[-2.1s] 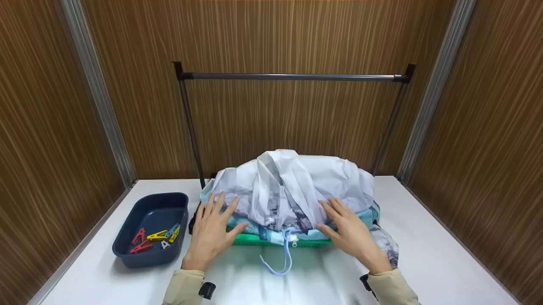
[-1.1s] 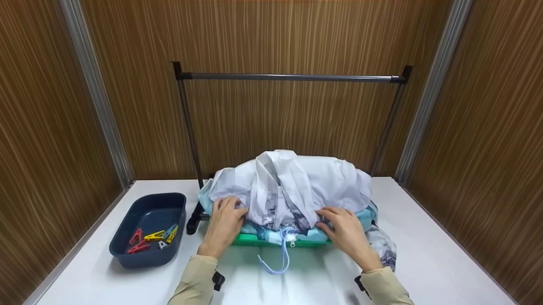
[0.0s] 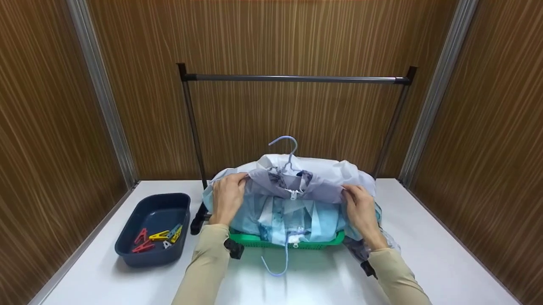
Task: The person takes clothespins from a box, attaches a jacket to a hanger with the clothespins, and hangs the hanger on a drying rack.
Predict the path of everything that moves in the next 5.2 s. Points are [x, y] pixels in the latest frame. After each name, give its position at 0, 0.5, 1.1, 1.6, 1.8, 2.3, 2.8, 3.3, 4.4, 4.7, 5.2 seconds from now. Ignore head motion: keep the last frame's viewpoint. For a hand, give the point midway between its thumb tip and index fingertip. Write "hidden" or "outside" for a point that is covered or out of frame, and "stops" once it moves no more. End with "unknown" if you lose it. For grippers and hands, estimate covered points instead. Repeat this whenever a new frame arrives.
left hand: [253, 175] [252, 167] [236, 170] [220, 185] [218, 189] [211, 205] [199, 215] [185, 225] [168, 232] [170, 233] [166, 236]
right hand: [347, 187] [355, 182] [362, 181] stops

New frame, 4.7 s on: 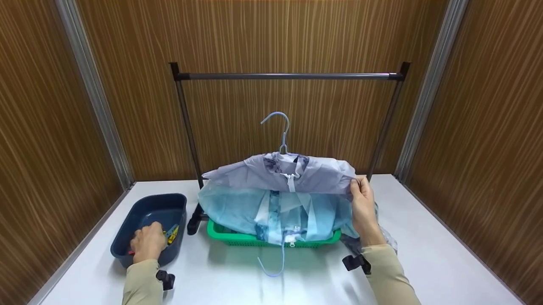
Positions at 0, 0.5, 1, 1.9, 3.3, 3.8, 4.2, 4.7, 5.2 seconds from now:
yellow clothespin: hidden hidden hidden hidden [156, 228] [161, 209] [172, 200] [187, 183] [211, 172]
left hand: [166, 234] [162, 236] [160, 234] [162, 235] [159, 228] [167, 211] [177, 190] [191, 176] [212, 169]

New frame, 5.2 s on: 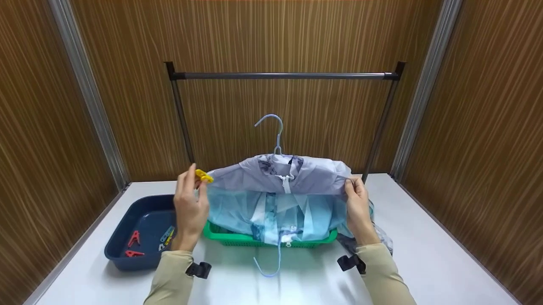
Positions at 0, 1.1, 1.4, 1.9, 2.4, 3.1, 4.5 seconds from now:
yellow clothespin: [204, 175] [259, 160] [272, 156] [296, 154] [314, 158] [310, 164] [317, 155]
left hand: [206, 171] [262, 156] [276, 151] [299, 150] [316, 157] [311, 163] [296, 160]

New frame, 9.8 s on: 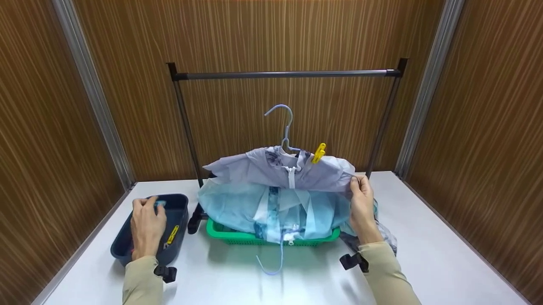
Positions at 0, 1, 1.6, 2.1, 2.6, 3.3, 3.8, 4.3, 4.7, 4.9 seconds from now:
lavender jacket on a hanger: [288, 172] [287, 172] [287, 171] [287, 171] [287, 171] [288, 170] [288, 167] [288, 163] stops
yellow clothespin: [319, 153] [319, 153] [319, 153] [319, 153] [319, 153] [319, 153] [322, 151] [323, 142] [327, 140] [328, 141]
light blue clothespin: [160, 203] [190, 173] [227, 156] [240, 154] [249, 154] [249, 149] [250, 144] [248, 139] [256, 130] [256, 129]
left hand: [164, 199] [195, 171] [232, 155] [242, 149] [253, 150] [241, 159] [240, 155] [240, 155] [250, 201] [248, 217]
right hand: [356, 177] [356, 177] [356, 178] [356, 178] [357, 177] [356, 178] [350, 174] [350, 165] stops

